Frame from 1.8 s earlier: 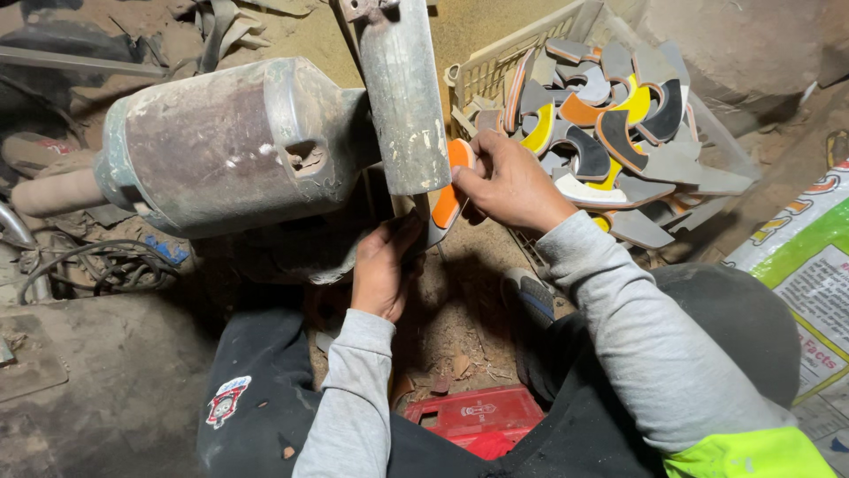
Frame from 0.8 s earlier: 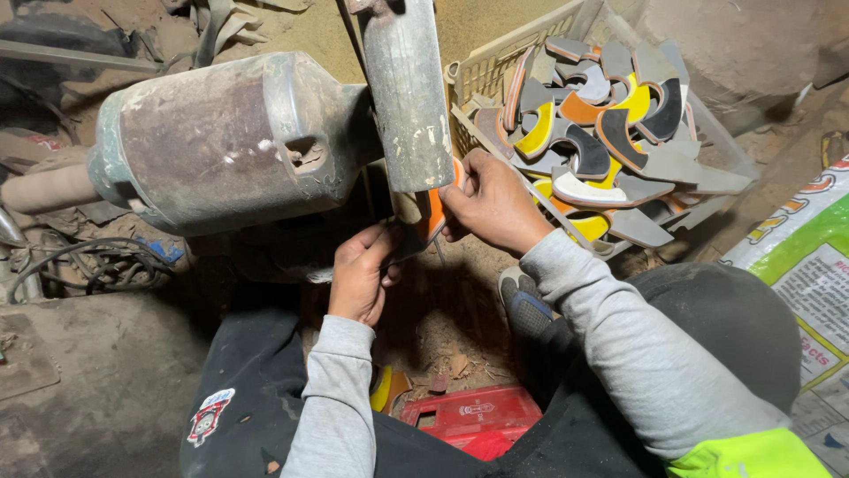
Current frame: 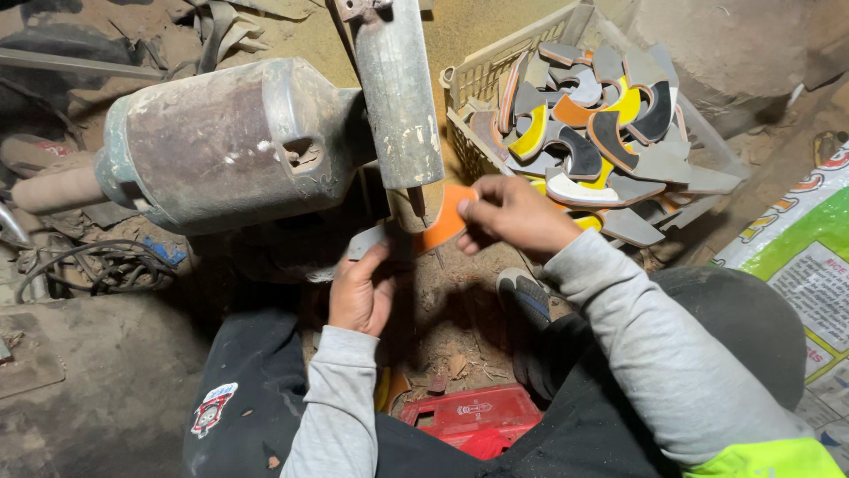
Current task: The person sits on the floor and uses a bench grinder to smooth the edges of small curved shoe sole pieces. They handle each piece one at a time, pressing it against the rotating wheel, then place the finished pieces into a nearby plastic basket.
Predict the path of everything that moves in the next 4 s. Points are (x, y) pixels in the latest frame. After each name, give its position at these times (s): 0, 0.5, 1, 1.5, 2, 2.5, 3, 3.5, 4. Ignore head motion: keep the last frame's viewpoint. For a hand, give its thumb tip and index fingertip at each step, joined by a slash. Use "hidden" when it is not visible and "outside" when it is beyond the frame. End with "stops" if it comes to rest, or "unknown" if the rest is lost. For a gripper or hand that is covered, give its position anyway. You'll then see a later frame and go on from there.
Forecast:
orange and gray curved sole piece: (422, 240) (436, 218) (436, 217) (426, 227) (416, 238) (408, 250) (435, 216) (435, 214) (415, 235)
left hand: (383, 244)/(385, 231) (400, 232)/(414, 220) (400, 230)/(414, 219) (388, 243)/(394, 228) (379, 250)/(385, 237) (379, 257)/(377, 241) (392, 228)/(404, 216) (392, 229)/(403, 217) (380, 241)/(384, 232)
right hand: (460, 203)/(465, 217) (459, 160)/(478, 173) (453, 163)/(470, 175) (450, 179)/(467, 189) (443, 199)/(461, 207) (452, 236)/(453, 235) (459, 172)/(475, 181) (456, 168)/(473, 175) (444, 200)/(459, 207)

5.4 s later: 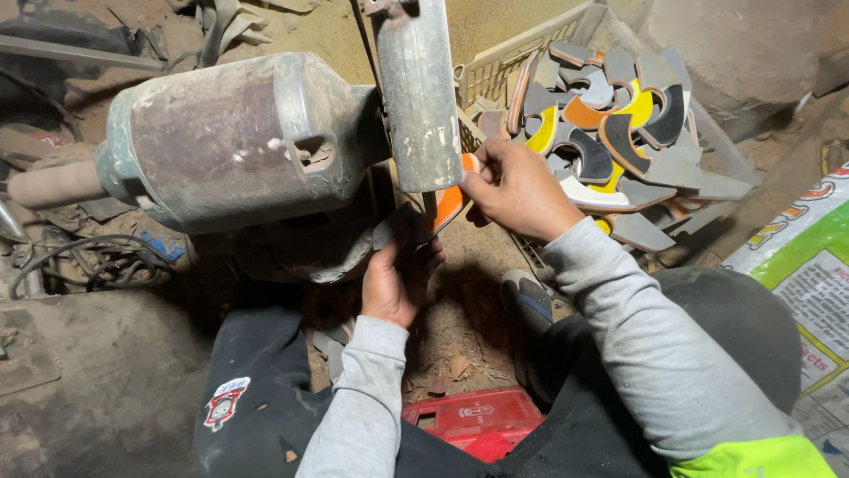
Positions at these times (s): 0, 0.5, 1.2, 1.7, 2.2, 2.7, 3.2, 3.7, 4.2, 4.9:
orange and gray curved sole piece: (442, 216) (419, 249) (428, 224) (412, 255) (444, 211) (416, 241) (429, 233) (424, 227) (414, 249) (441, 219)
left hand: (396, 233)/(416, 224) (395, 261)/(394, 251) (394, 237)/(404, 225) (381, 262)/(382, 248) (413, 227)/(419, 212) (386, 249)/(385, 236) (399, 261)/(401, 244) (398, 244)/(400, 231) (398, 283)/(397, 256) (405, 239)/(412, 224)
right hand: (463, 174)/(477, 178) (463, 235)/(470, 221) (459, 191)/(472, 182) (455, 245)/(457, 236) (473, 174)/(483, 158) (454, 211)/(461, 200) (466, 207)/(466, 189) (457, 190)/(461, 175) (456, 246)/(446, 232) (473, 172)/(482, 187)

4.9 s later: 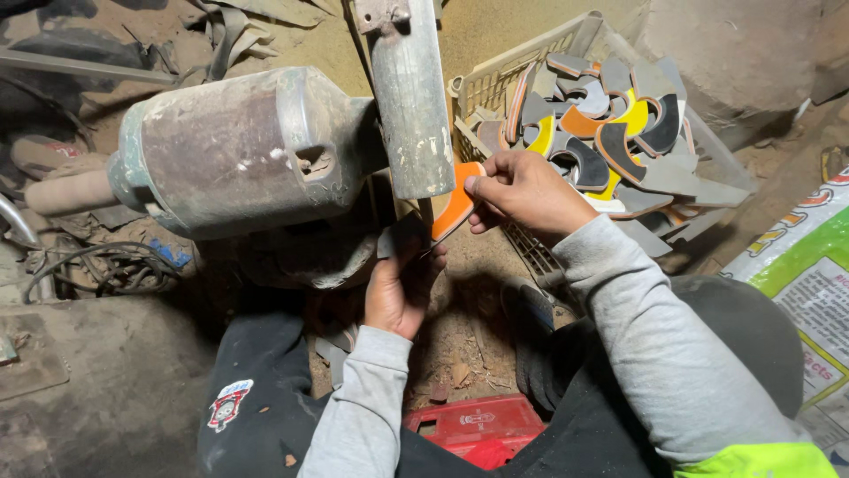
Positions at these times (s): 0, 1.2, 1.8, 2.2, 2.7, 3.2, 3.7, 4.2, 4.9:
orange and gray curved sole piece: (440, 226) (426, 237) (418, 247) (403, 256) (427, 235) (418, 252) (402, 266) (403, 264) (416, 254)
left hand: (406, 245)/(413, 231) (397, 251)/(408, 241) (386, 259)/(392, 250) (376, 258)/(377, 247) (396, 251)/(410, 239) (388, 261)/(398, 252) (382, 268)/(383, 254) (387, 264)/(382, 247) (391, 258)/(401, 249)
right hand: (471, 180)/(480, 195) (448, 193)/(461, 203) (444, 216)/(460, 224) (458, 252)/(464, 255) (458, 194)/(470, 203) (452, 218)/(465, 227) (461, 272)/(462, 269) (466, 259)/(464, 254) (452, 221)/(468, 226)

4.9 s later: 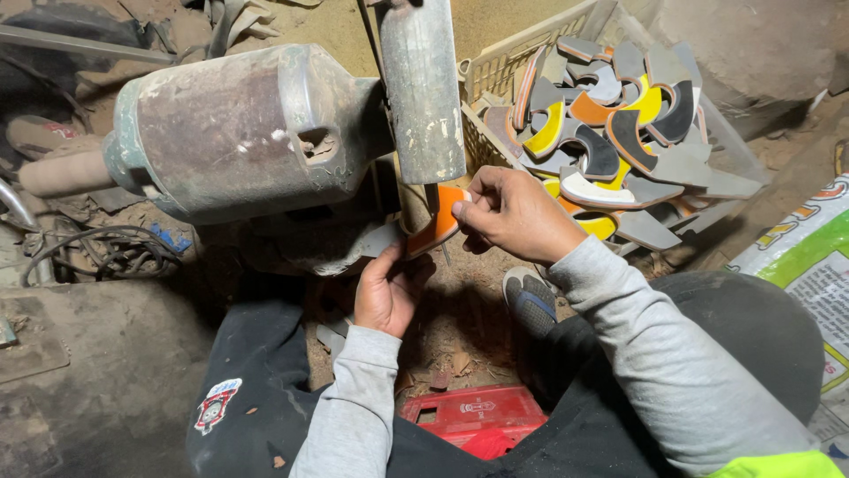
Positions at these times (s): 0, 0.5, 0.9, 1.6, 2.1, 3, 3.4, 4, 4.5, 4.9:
orange and gray curved sole piece: (419, 242) (402, 267) (412, 280) (414, 231) (405, 262) (482, 268) (476, 256) (484, 268) (483, 263) (482, 248)
left hand: (393, 246)/(403, 237) (382, 270)/(383, 252) (400, 307)/(397, 279) (397, 230)/(404, 215) (386, 259)/(391, 248) (467, 295)/(472, 272) (465, 289)/(459, 271) (462, 293)/(458, 267) (471, 294)/(460, 276) (490, 283)/(462, 254)
right hand: (457, 209)/(473, 215) (460, 283)/(463, 267) (470, 304)/(477, 277) (465, 193)/(470, 190) (455, 246)/(466, 243) (536, 232)/(522, 214) (528, 228)/(516, 218) (530, 228)/(511, 217) (527, 212)/(515, 207) (493, 245)/(478, 207)

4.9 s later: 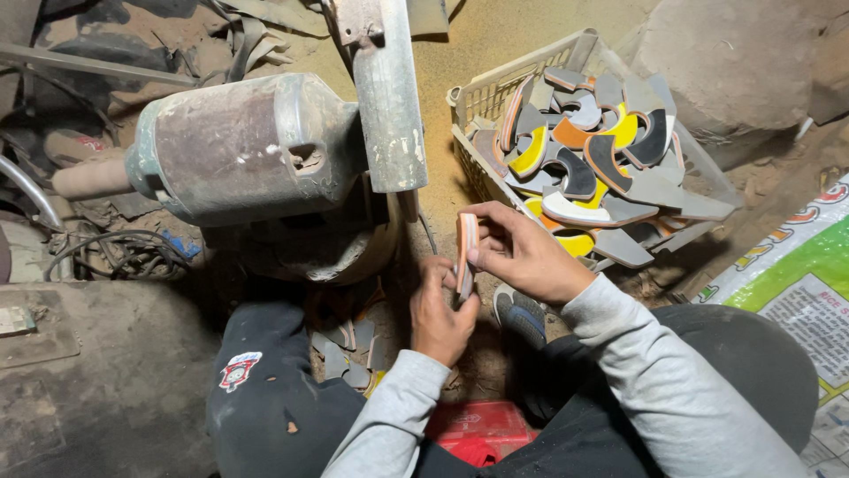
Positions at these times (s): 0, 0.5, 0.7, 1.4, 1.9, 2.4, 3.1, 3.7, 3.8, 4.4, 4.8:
orange and gray curved sole piece: (466, 259) (464, 226) (456, 219) (451, 213) (444, 214) (447, 222) (443, 211) (450, 211) (450, 212) stops
left hand: (474, 294)/(449, 265) (514, 257)/(509, 227) (516, 245)/(509, 219) (510, 244)/(504, 215) (481, 255)/(488, 240) (478, 248)/(475, 243) (463, 228)/(463, 224) (515, 278)/(525, 250) (515, 276)/(525, 247) (527, 250)/(531, 230) (523, 246)/(531, 229)
right hand: (472, 255)/(461, 220) (461, 237)/(448, 194) (454, 228)/(445, 194) (447, 220)/(461, 199) (439, 201)/(448, 181) (444, 183)/(450, 160) (452, 151)/(455, 127) (460, 219)/(474, 207) (460, 219)/(474, 206) (461, 218)/(458, 197) (457, 213)/(454, 190)

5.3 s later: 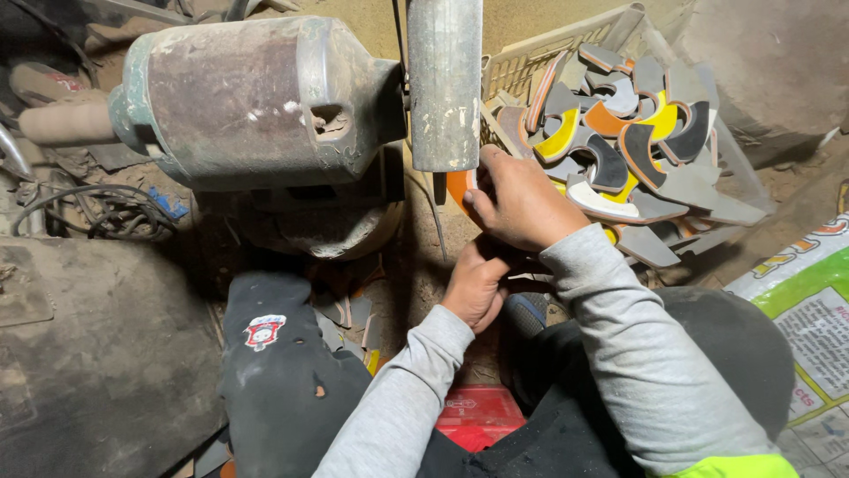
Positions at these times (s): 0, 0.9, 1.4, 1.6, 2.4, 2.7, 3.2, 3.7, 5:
orange and gray curved sole piece: (460, 190) (453, 191) (469, 226) (471, 226) (499, 259) (475, 238) (628, 161) (657, 151) (661, 172)
left hand: (515, 258)/(522, 230) (465, 233)/(482, 219) (460, 217)/(468, 210) (462, 212)/(468, 211) (569, 293)/(573, 286) (450, 287)/(453, 273) (466, 310)/(458, 299) (383, 329)/(375, 320) (462, 299)/(450, 273)
right hand: (471, 194)/(489, 180) (455, 156)/(481, 147) (447, 145)/(458, 133) (446, 141)/(475, 129) (497, 246)/(491, 226) (521, 238)/(506, 227) (641, 158)/(651, 143) (652, 178)/(666, 172) (470, 230)/(481, 217)

